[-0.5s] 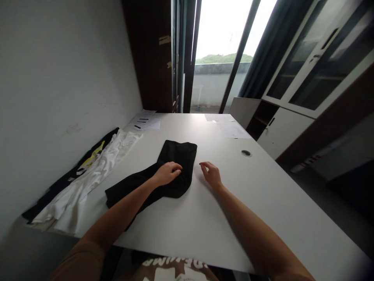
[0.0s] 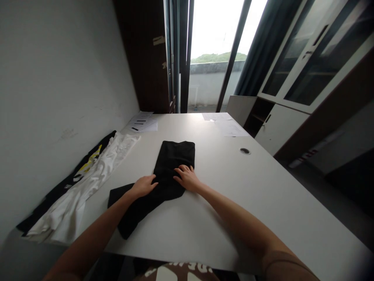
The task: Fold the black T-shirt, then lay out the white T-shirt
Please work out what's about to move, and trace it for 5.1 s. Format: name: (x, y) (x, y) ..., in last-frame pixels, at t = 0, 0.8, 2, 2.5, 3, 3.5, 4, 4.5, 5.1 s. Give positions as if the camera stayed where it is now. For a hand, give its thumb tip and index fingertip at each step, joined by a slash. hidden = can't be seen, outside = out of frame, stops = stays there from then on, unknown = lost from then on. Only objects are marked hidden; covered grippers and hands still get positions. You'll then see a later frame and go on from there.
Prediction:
black T-shirt with pink lettering: (164, 183) (182, 190) (182, 188) (183, 190) (172, 172) (171, 174) (177, 176) (176, 180) (176, 182)
left hand: (157, 183)/(156, 183) (152, 168)/(153, 171) (166, 161)/(166, 159) (162, 164)/(161, 164) (149, 154)/(150, 150) (168, 151)/(167, 150) (173, 147)/(170, 144) (175, 155)/(175, 149) (161, 209)/(167, 198)
right hand: (174, 177)/(174, 170) (161, 158)/(166, 153) (200, 153)/(201, 153) unknown

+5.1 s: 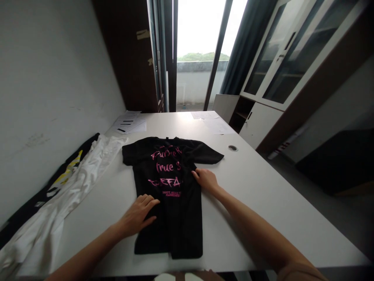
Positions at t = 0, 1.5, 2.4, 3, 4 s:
black T-shirt with pink lettering: (168, 186) (165, 187) (173, 186) (173, 186) (174, 173)
left hand: (154, 216)/(160, 204) (214, 210)/(211, 211) (159, 152)/(157, 147) unknown
right hand: (193, 172)/(196, 177) (204, 147)/(203, 147) (195, 146)/(194, 145) (183, 144)/(185, 139) (198, 136)/(198, 135)

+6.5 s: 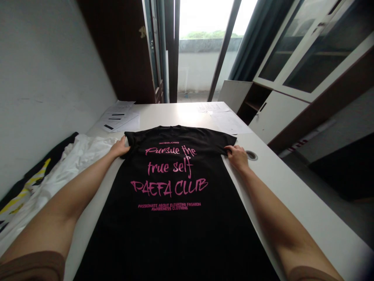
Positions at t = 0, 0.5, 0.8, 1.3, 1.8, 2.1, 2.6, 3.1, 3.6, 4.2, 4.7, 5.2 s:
black T-shirt with pink lettering: (171, 187) (170, 187) (170, 187) (170, 186) (168, 188) (168, 191) (167, 200) (167, 213) (169, 201) (172, 193) stops
right hand: (228, 150)/(225, 148) (228, 151)/(225, 149) (228, 151)/(225, 149) (231, 149)/(231, 143) (232, 149)/(233, 145) (230, 174)/(229, 168) (265, 263)/(251, 241) (268, 265)/(256, 246) (195, 189)/(191, 180) (190, 160)/(195, 150) (193, 151)/(198, 143) (184, 155)/(187, 146)

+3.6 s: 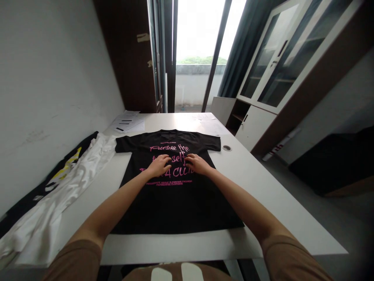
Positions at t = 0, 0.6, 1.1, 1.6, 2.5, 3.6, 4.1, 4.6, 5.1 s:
left hand: (171, 166)/(172, 160) (172, 151)/(167, 146) (173, 149)/(168, 143) (173, 147)/(169, 142) (167, 150)/(165, 144) (198, 197)/(204, 183) (207, 214)/(215, 197) (208, 218)/(215, 201) (209, 219)/(216, 203)
right hand: (187, 164)/(185, 160) (184, 150)/(188, 145) (186, 145)/(191, 140) (180, 147)/(182, 142) (177, 148)/(178, 143) (191, 156)/(189, 150) (181, 162)/(176, 156) (191, 148)/(192, 143) (186, 149)/(188, 143)

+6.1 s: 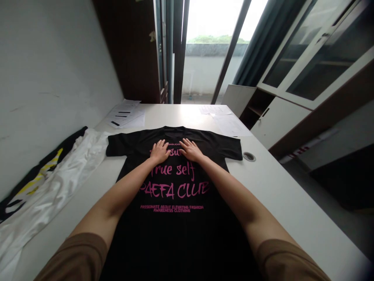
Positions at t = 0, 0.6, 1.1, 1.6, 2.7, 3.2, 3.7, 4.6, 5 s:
left hand: (171, 151)/(169, 143) (163, 139)/(161, 133) (146, 138)/(143, 133) (116, 145)/(110, 142) unknown
right hand: (181, 149)/(182, 142) (197, 139)/(200, 134) (216, 142)/(218, 138) (238, 147)/(245, 149) (239, 149)/(242, 149) stops

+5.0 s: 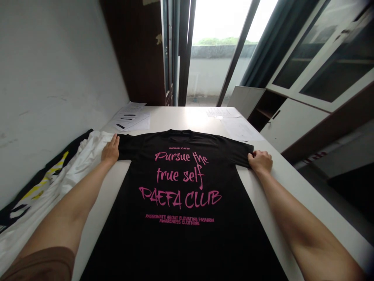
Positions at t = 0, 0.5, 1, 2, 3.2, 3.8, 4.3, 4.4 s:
black T-shirt with pink lettering: (180, 197) (180, 198) (178, 198) (181, 200) (179, 198) (178, 200) (173, 203) (172, 203)
left hand: (118, 148)/(119, 137) (132, 147)/(132, 142) (132, 146)/(128, 142) (242, 254)/(245, 225) outside outside outside outside
right hand: (250, 154)/(253, 155) (250, 154)/(253, 155) (251, 155)/(253, 155) (244, 152)/(244, 146) (247, 150)/(245, 146) (242, 150)/(242, 142) (195, 128)/(197, 122) (186, 129)/(188, 124)

